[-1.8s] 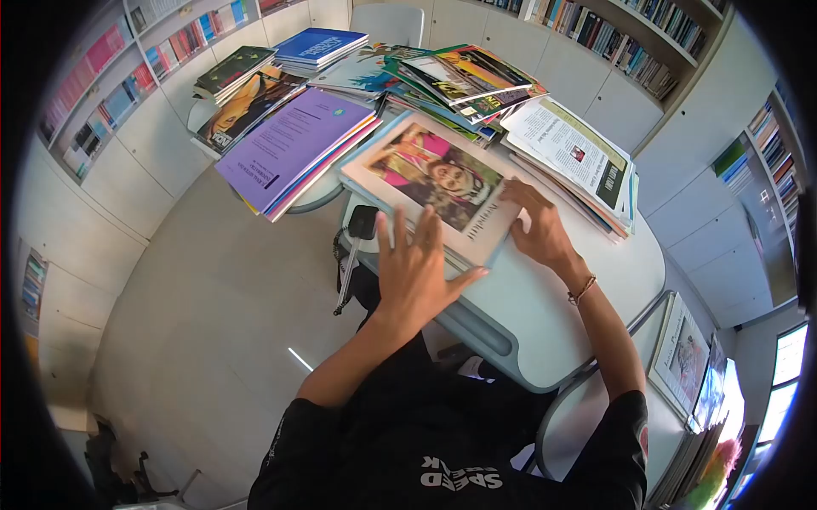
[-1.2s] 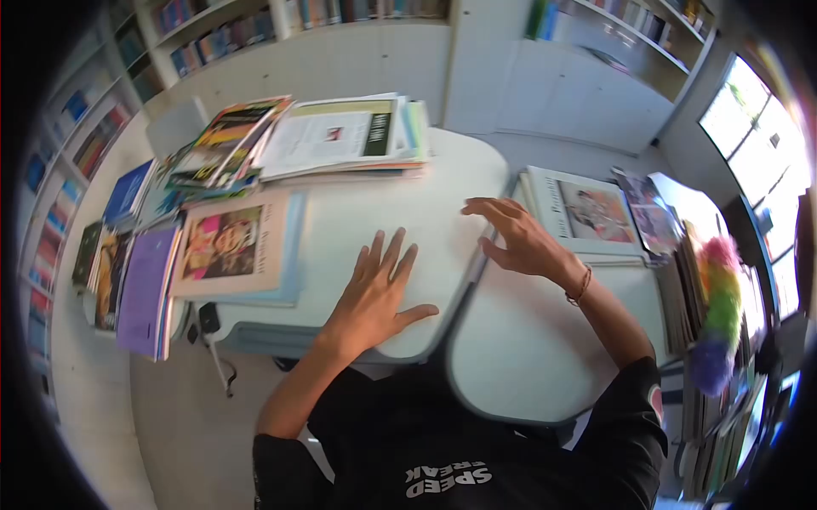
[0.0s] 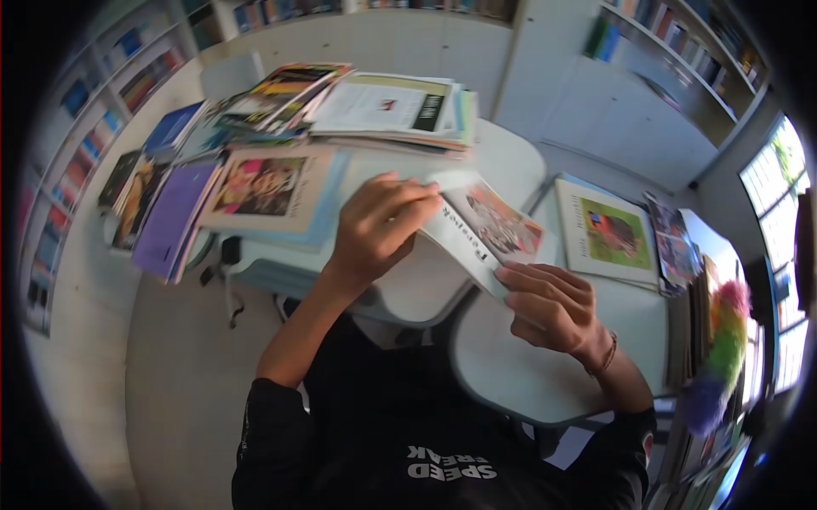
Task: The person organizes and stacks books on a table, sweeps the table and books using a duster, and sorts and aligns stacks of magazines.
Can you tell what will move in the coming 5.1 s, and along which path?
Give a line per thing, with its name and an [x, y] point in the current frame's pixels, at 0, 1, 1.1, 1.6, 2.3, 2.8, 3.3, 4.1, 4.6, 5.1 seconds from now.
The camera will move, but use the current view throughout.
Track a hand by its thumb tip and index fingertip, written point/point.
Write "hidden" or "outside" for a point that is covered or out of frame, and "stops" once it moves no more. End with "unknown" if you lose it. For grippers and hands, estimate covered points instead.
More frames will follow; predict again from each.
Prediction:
pale green magazine with orange picture: [485, 229] [267, 193] [267, 187] [266, 187] [266, 187] [266, 187] hidden hidden hidden hidden
magazine with bird on green cover: [608, 236] [608, 236] [608, 236] [609, 233] [521, 211] [335, 250] [257, 196] [272, 187] [267, 180] [267, 180]
blue magazine with red folk painting: hidden hidden hidden hidden [605, 231] [605, 231] [605, 231] [605, 231] [603, 239] [563, 242]
left hand: [425, 219]/[434, 203] [290, 249]/[282, 222] [304, 249]/[293, 216] [471, 270]/[495, 231] [482, 216]/[496, 202] [361, 310]/[368, 309] [300, 245]/[288, 220] [322, 240]/[318, 197] [526, 252]/[552, 224] [496, 224]/[513, 208]
right hand: [520, 302]/[521, 296] [333, 225]/[308, 210] [350, 227]/[327, 207] [560, 258]/[563, 232] [531, 315]/[534, 306] [419, 230]/[416, 215] [343, 209]/[319, 189] [528, 244]/[523, 204] [560, 275]/[573, 246] [604, 287]/[597, 276]

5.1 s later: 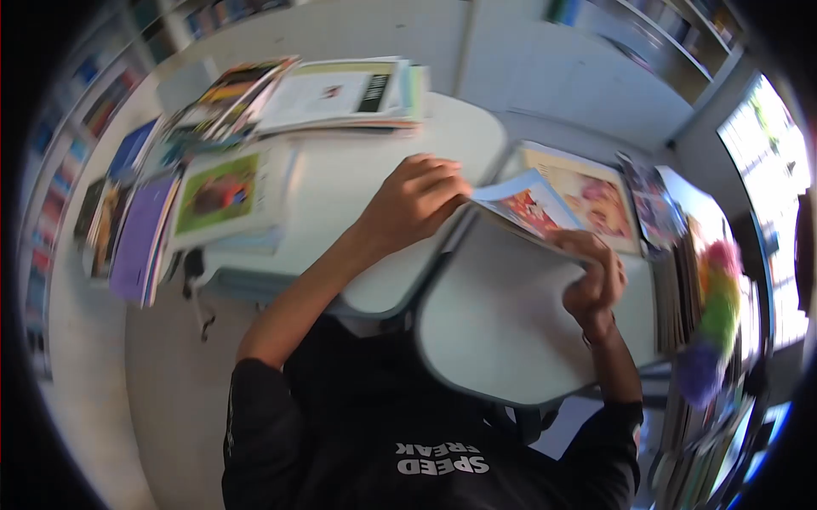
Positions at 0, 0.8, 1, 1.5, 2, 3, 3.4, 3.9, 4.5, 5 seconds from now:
blue magazine with red folk painting: [530, 213] [234, 222] [228, 198] [230, 197] [227, 201] [233, 206] [232, 205] [232, 203] [227, 203] [218, 200]
left hand: [452, 202]/[467, 183] [252, 266]/[250, 244] [252, 239]/[242, 219] [265, 243]/[243, 215] [185, 232]/[168, 221] [198, 247]/[172, 222] [199, 248]/[171, 222] [198, 246]/[176, 224] [194, 248]/[172, 227] [191, 248]/[171, 228]
right hand: [576, 261]/[567, 249] [303, 180]/[286, 171] [293, 174]/[277, 161] [277, 168]/[280, 143] [272, 178]/[277, 142] [275, 175]/[287, 143] [274, 175]/[288, 144] [273, 174]/[287, 143] [266, 195]/[276, 150] [257, 265]/[234, 218]

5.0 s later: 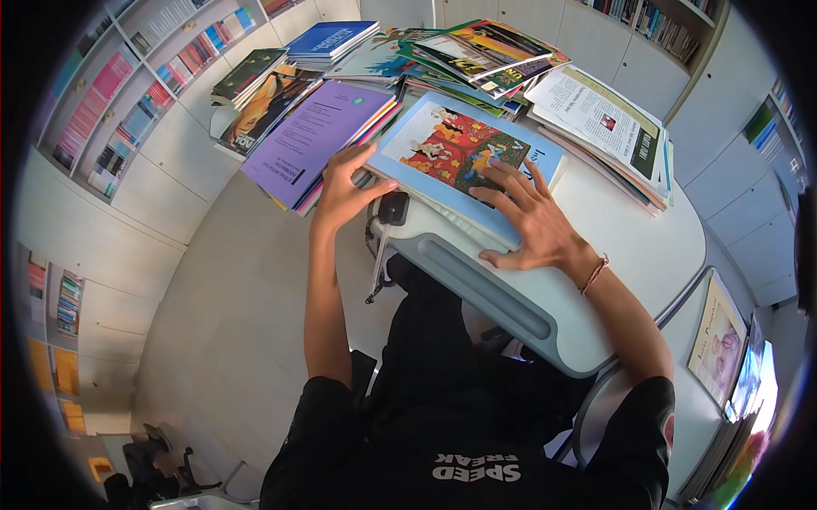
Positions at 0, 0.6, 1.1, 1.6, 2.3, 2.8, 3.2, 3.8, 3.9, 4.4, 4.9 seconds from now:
right hand: [483, 257]/[478, 192] [508, 206]/[502, 169] [546, 160]/[556, 143] [522, 191]/[537, 147] [549, 202]/[551, 141] stops

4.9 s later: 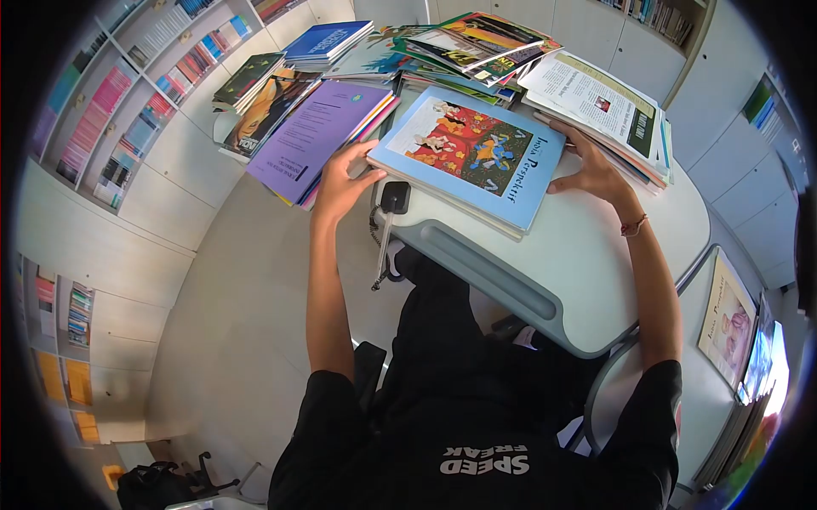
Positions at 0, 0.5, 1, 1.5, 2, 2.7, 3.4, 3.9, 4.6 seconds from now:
blue magazine with red folk painting: [467, 149] [470, 149] [468, 152] [468, 151] [433, 139] stops
left hand: [387, 176]/[377, 145] [385, 175]/[378, 143] [395, 180]/[379, 146] [389, 177]/[380, 148] [738, 235]/[729, 188] [774, 342]/[795, 282] [740, 371]/[787, 301] [732, 360]/[774, 300] [743, 366]/[789, 300]
right hand: [547, 191]/[551, 126] [559, 181]/[554, 127] [568, 167]/[553, 122] [564, 164]/[554, 124] [679, 267]/[681, 219] [746, 363]/[761, 351] unknown

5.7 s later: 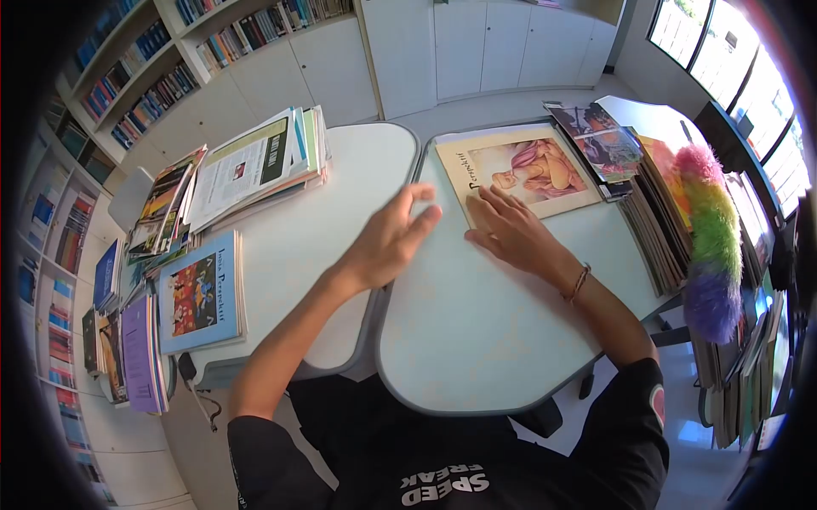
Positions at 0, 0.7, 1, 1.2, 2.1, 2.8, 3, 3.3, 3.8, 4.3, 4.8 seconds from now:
cream magazine with robed monk: [521, 173] [418, 220] [210, 255] [154, 304] [194, 297] [194, 297] [194, 297] [194, 297] [194, 297] [194, 297] hidden
lavender magazine with yellow artwork: hidden [518, 163] [518, 163] [518, 163] [518, 163] [515, 169] [490, 187] [374, 270] [200, 337] [188, 309] [196, 297]
left hand: [434, 208]/[425, 189] [374, 232]/[383, 218] [202, 319]/[197, 292] [198, 363]/[180, 335] [212, 356]/[227, 365] [414, 283]/[420, 290] [402, 272]/[413, 271] [319, 293]/[329, 277] [248, 364]/[257, 340] [207, 369]/[214, 352] [232, 357]/[234, 338]
right hand: [470, 239]/[472, 197] [404, 321]/[383, 295] [334, 330]/[301, 294] [258, 333]/[232, 294] [249, 250]/[247, 221] [481, 228]/[481, 214] [458, 238]/[457, 227] [390, 377]/[371, 386] [258, 323]/[241, 299] [231, 310]/[227, 276] [251, 294]/[242, 256]

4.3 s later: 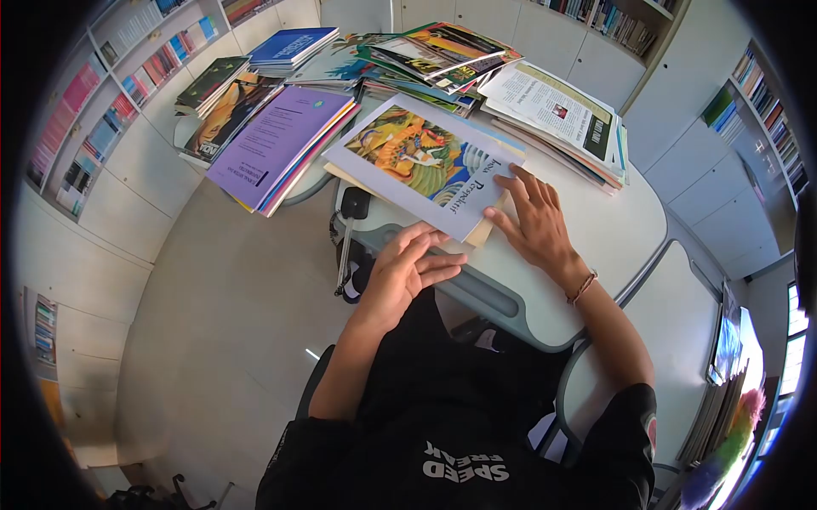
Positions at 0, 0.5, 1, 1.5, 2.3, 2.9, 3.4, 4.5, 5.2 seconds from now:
lavender magazine with yellow artwork: [424, 162] [444, 161] stops
rainbow feather duster: [728, 450] [728, 450] [728, 450] [728, 450] [723, 453] [655, 411] [673, 320] [698, 274] [718, 294]
left hand: [424, 241]/[437, 231] [472, 257]/[477, 240] [603, 412]/[620, 386] [630, 469]/[646, 439] [684, 488]/[708, 475] [626, 393]/[639, 374] [546, 335]/[556, 311] [607, 371]/[616, 340] [600, 364]/[614, 322]
right hand: [487, 212]/[502, 181] [525, 222]/[539, 185] [644, 370]/[661, 343] [681, 444]/[695, 434] [668, 498]/[674, 495] [698, 454]/[711, 445] [681, 440]/[684, 437] [696, 370]/[692, 371] [686, 398]/[684, 397]

